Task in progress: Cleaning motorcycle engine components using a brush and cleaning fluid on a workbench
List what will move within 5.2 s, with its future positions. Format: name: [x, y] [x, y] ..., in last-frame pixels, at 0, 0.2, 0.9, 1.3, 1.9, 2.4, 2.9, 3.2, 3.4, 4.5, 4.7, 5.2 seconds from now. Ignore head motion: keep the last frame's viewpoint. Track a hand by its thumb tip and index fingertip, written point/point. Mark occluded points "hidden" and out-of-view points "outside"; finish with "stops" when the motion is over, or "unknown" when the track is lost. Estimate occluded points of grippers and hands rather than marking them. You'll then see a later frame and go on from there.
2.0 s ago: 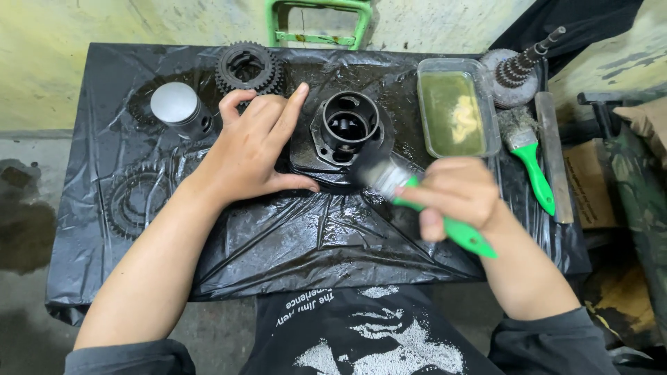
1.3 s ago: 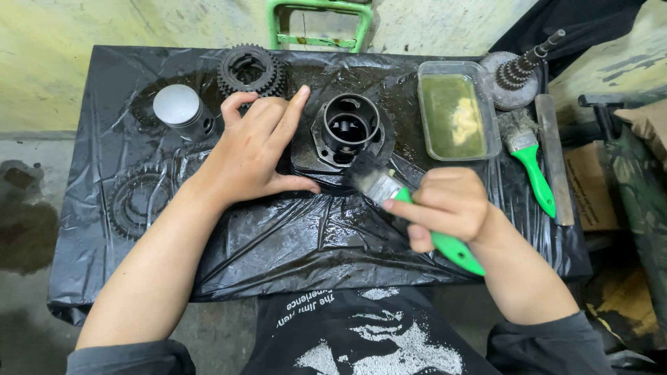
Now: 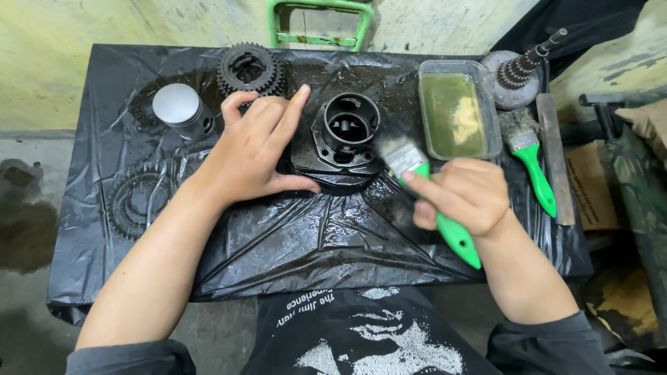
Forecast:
green-handled paintbrush: [429, 193] [411, 210] [435, 172] [400, 212] [442, 182] [406, 213] [411, 208] [429, 189] [428, 193] [422, 196] [437, 188] [401, 209]
right hand: [418, 197]/[407, 176] [399, 225]/[391, 199] [434, 168]/[415, 161] [396, 225]/[378, 203] [441, 183]/[420, 171] [404, 229]/[384, 207] [403, 223]/[387, 200] [424, 195]/[405, 180] [423, 202]/[406, 186] [418, 202]/[403, 182] [435, 193]/[422, 171] [388, 221]/[381, 199]

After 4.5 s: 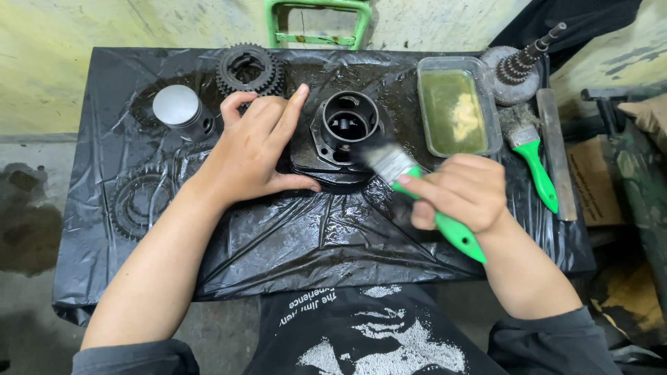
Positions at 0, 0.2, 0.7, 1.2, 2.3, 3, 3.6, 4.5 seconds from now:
green-handled paintbrush: [420, 194] [434, 186] [399, 207] [398, 209] [387, 222] [429, 190] [425, 203] [431, 183]
black finned engine cylinder block: [343, 138] [342, 138] [344, 137] [344, 137] [344, 137] [342, 138] [342, 137] [328, 134]
left hand: [323, 193]/[302, 90] [323, 194]/[302, 91] [324, 194]/[303, 91] [323, 194]/[302, 90] [324, 192]/[302, 90] [321, 195]/[301, 89] [303, 148]/[311, 89] [337, 129]/[323, 122]
right hand: [416, 200]/[402, 181] [433, 191]/[420, 169] [387, 220]/[380, 198] [388, 229]/[376, 200] [372, 238]/[366, 212] [424, 193]/[413, 175] [422, 215]/[409, 193] [423, 172]/[414, 168]

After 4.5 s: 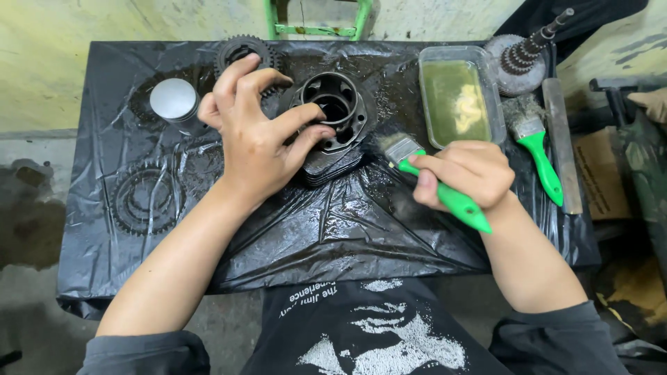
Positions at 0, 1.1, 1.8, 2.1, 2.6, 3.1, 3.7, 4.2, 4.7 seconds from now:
green-handled paintbrush: [430, 177] [434, 169] [414, 203] [427, 184] [422, 195] [413, 208] [407, 205] [417, 182] [435, 174]
left hand: [335, 122]/[320, 115] [288, 189]/[286, 71] [316, 201]/[307, 91] [313, 207]/[298, 81] [315, 204]/[319, 102] stops
right hand: [422, 166]/[414, 162] [435, 159]/[420, 155] [407, 204]/[395, 189] [424, 175]/[419, 179] [418, 192]/[404, 180] [406, 217]/[395, 197] [399, 208]/[387, 190] [410, 172]/[403, 175] [431, 164]/[417, 152]

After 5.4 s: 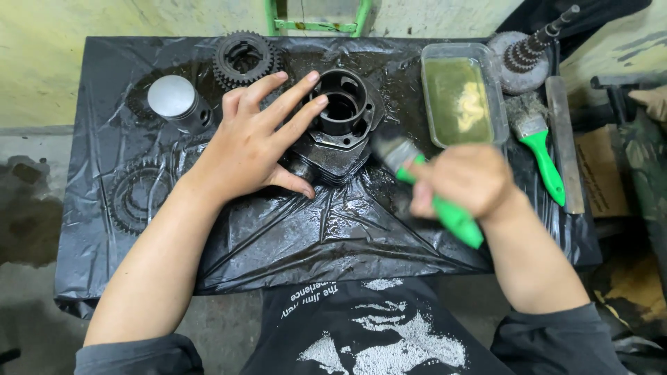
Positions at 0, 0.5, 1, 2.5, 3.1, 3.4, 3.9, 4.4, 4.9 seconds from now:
green-handled paintbrush: [426, 185] [433, 169] [425, 189] [407, 217] [402, 223] [436, 170] [432, 169] [416, 206] [408, 212]
right hand: [426, 179]/[411, 173] [431, 156]/[419, 153] [421, 181]/[409, 176] [407, 221]/[383, 206] [399, 232]/[378, 212] [435, 161]/[420, 147] [437, 159]/[418, 153] [415, 218]/[398, 194] [406, 224]/[389, 198]

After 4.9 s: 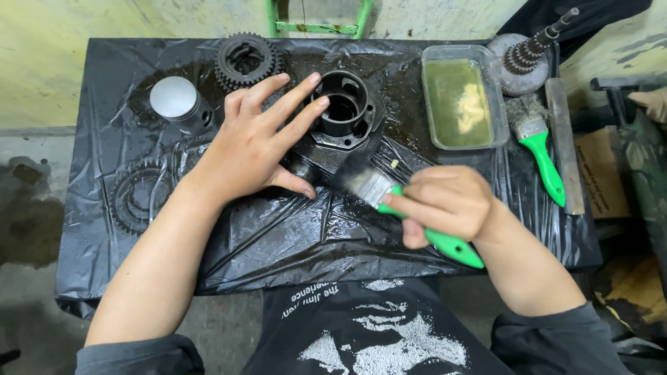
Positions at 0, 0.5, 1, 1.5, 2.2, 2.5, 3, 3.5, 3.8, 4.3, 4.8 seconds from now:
green-handled paintbrush: [407, 213] [408, 210] [410, 209] [407, 212] [407, 207] [432, 173] [429, 177] [430, 179] [410, 210] [412, 206] [434, 175]
right hand: [406, 224]/[388, 199] [409, 219]/[388, 195] [412, 215]/[388, 195] [406, 220]/[386, 201] [407, 209]/[392, 201] [430, 170]/[415, 162] [427, 176]/[413, 164] [427, 172]/[411, 163] [406, 214]/[386, 199] [407, 213]/[396, 195] [431, 167]/[421, 159]

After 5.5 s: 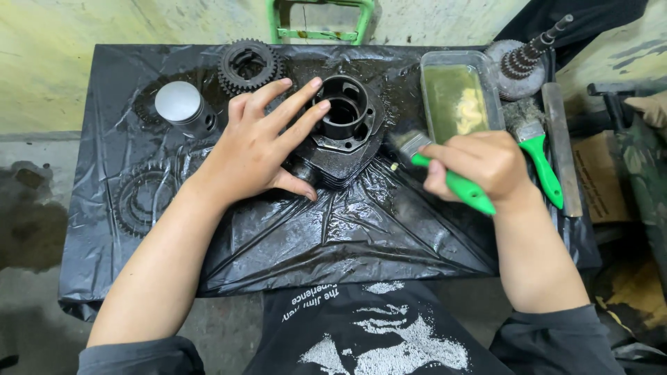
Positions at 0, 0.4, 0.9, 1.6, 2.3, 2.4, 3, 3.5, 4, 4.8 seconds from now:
green-handled paintbrush: [438, 168] [409, 208] [396, 228] [413, 210] [438, 163] [435, 165] [428, 185] [406, 219] [405, 223] [395, 222]
right hand: [434, 157]/[423, 153] [397, 210]/[391, 196] [390, 242]/[378, 217] [410, 218]/[396, 200] [439, 154]/[426, 145] [433, 162]/[421, 157] [422, 188]/[414, 171] [405, 229]/[388, 208] [399, 245]/[391, 219] [384, 223]/[379, 216]

